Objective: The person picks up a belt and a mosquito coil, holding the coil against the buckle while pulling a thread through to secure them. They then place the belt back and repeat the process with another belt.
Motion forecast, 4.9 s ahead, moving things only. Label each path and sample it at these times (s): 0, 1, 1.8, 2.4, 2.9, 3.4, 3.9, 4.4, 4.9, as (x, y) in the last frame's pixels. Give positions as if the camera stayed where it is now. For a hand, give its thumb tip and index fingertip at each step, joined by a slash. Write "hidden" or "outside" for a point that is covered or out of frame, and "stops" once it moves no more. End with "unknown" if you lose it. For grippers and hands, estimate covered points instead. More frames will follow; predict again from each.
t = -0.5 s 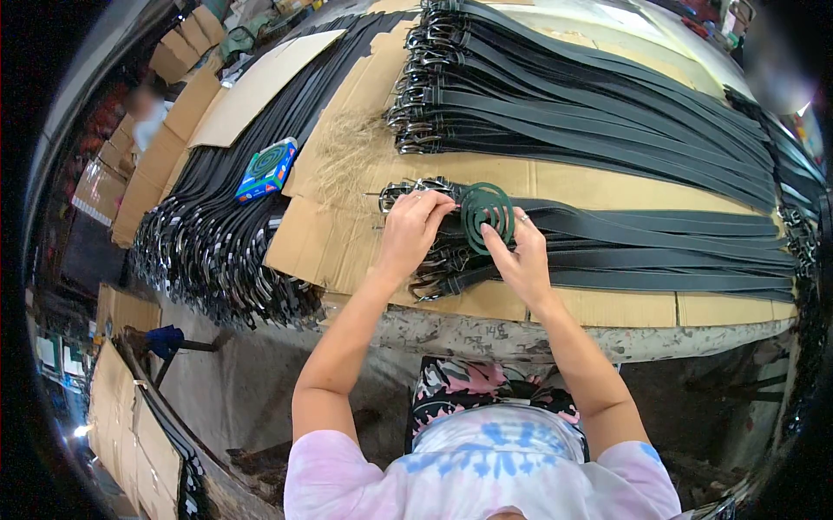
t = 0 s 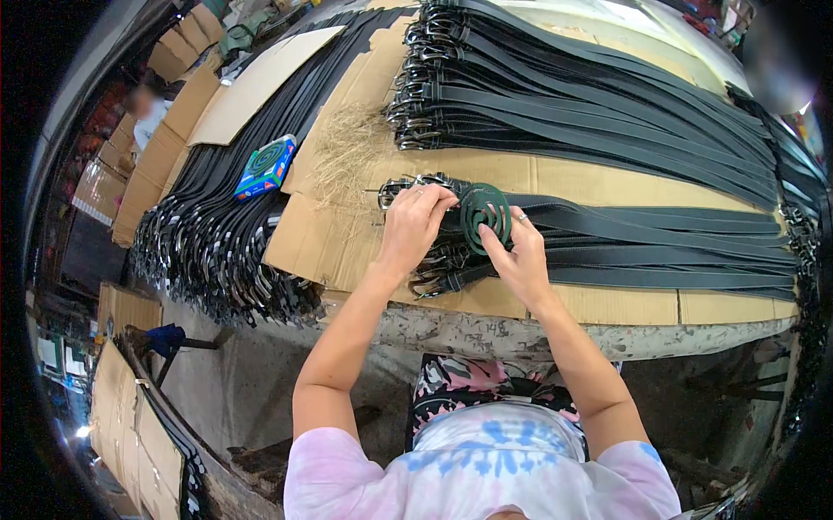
green spiral mosquito coil: (484, 217) (529, 187) (504, 199) (499, 197) (497, 198) (498, 196) (497, 198) (499, 197) (504, 197)
left hand: (450, 200)/(447, 197) (478, 187)/(467, 186) (464, 179)/(457, 181) stops
right hand: (485, 229)/(486, 220) (528, 195)/(523, 196) (506, 204)/(506, 204) stops

